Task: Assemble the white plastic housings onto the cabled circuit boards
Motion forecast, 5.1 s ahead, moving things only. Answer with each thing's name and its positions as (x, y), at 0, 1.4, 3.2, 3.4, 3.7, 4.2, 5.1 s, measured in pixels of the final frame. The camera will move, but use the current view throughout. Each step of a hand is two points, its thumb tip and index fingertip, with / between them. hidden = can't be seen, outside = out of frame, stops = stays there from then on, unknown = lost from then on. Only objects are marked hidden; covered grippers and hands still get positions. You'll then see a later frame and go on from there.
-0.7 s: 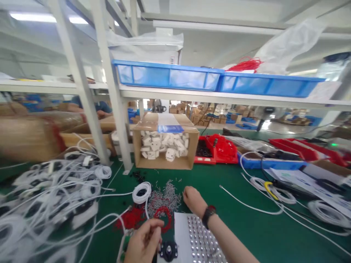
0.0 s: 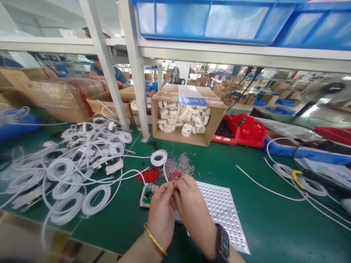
left hand: (176, 185)/(174, 186) (174, 200)/(179, 201) unknown
right hand: (178, 189)/(173, 192) (194, 205)/(189, 205) unknown

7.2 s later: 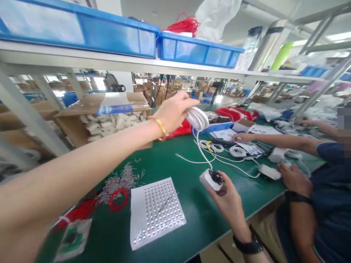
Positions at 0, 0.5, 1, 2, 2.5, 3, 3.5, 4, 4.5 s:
assembled white housing with black mount and coiled cable: (212, 180) (213, 174) (214, 167) stops
green circuit board in a base with coiled white cable: (74, 238) (74, 238) (73, 241) (120, 251) (126, 240) (123, 251) outside outside outside
black tweezers: (167, 202) (167, 202) (167, 202) (176, 203) (165, 204) (171, 205) (164, 224) stops
left hand: (185, 116)/(199, 102) (117, 165)/(123, 140) outside/(71, 226) outside/(112, 232) (128, 256)/(118, 223) outside/(124, 228) outside outside/(130, 262) outside/(128, 256)

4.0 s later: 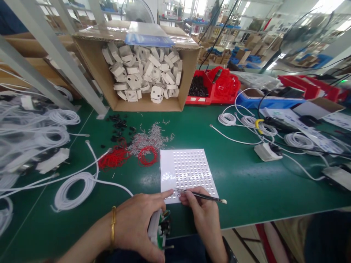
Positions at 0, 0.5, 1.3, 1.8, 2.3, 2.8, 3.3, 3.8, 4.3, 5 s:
green circuit board in a base with coiled white cable: (160, 229) (158, 227) (152, 194) (152, 193) (151, 194) (151, 194) (150, 196) (146, 191) (141, 182) (139, 190)
white plastic housing cover: hidden hidden hidden hidden hidden hidden hidden hidden (151, 90) (183, 181)
black tweezers: (203, 197) (204, 196) (185, 188) (184, 190) (185, 190) (184, 191) (184, 191) (205, 120) hidden hidden
left hand: (161, 259)/(167, 221) (159, 262)/(166, 217) (160, 213)/(149, 178) (159, 212)/(149, 178) (159, 214)/(149, 179) (158, 211)/(149, 179) (157, 211)/(144, 190) (146, 209)/(144, 189) (137, 197)/(137, 170) (147, 204)/(131, 173)
right hand: (187, 190)/(186, 194) (186, 191)/(187, 194) (172, 190)/(173, 192) (170, 191)/(170, 193) (170, 192)/(171, 193) (168, 191)/(170, 192) (168, 192)/(169, 193) (185, 122)/(182, 120) (145, 93)/(154, 85) (182, 190)/(179, 168)

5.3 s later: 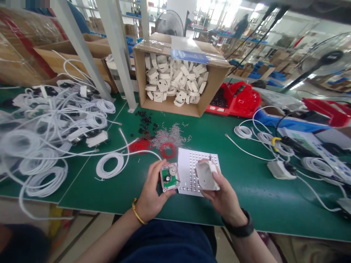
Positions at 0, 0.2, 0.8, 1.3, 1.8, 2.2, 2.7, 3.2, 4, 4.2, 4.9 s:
green circuit board in a base with coiled white cable: (169, 178) (172, 180) (176, 180) (174, 182) (161, 174) (160, 179) (161, 178) (163, 179) (161, 184) (164, 182) (164, 182)
white plastic housing cover: (207, 176) (193, 177) (187, 174) (181, 180) (167, 174) (163, 177) (163, 175) (165, 177) (160, 189) (164, 188) (164, 188)
black tweezers: hidden (201, 159) (197, 161) (192, 172) (182, 176) (182, 179) (180, 181) (182, 179) (177, 193) (193, 176) (174, 153)
left hand: (174, 189)/(165, 162) (175, 193)/(165, 164) (180, 196)/(184, 172) (182, 188)/(185, 166) (172, 191)/(164, 161) (167, 166)/(170, 166) (167, 167)/(170, 165) (166, 171)/(170, 167) (149, 193)/(158, 183) (138, 170)/(138, 168) (141, 168)/(141, 170)
right hand: (208, 172)/(200, 164) (202, 178)/(191, 166) (196, 168)/(186, 164) (186, 179)/(182, 164) (171, 180)/(170, 173) (165, 185)/(171, 174) (164, 183)/(169, 174) (162, 187)/(170, 176) (176, 198)/(164, 186) (183, 176)/(179, 174) (174, 160)/(174, 160)

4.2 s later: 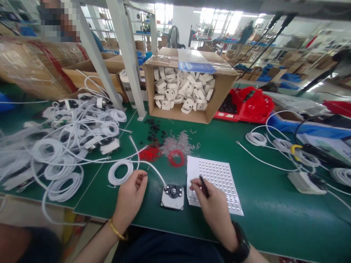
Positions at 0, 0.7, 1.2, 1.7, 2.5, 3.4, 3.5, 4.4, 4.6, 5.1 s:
black tweezers: (203, 186) (183, 161) (178, 162) (198, 177) (208, 159) (209, 150) (200, 169) (192, 197) (189, 203) (179, 201)
left hand: (148, 179)/(148, 177) (151, 176)/(151, 178) (152, 177)/(151, 175) (163, 180)/(162, 183) (161, 193)/(172, 188) (161, 192)/(163, 187) (173, 200)/(178, 190) (167, 199)/(168, 200) (167, 195)/(166, 199) (169, 198)/(165, 197)
right hand: (193, 186)/(189, 184) (183, 168)/(183, 169) (179, 169)/(178, 169) (187, 184)/(185, 184) (203, 162)/(200, 158) (199, 157)/(201, 164) (194, 176)/(196, 181) (189, 197)/(187, 199) (190, 200)/(185, 203) (189, 213)/(186, 200)

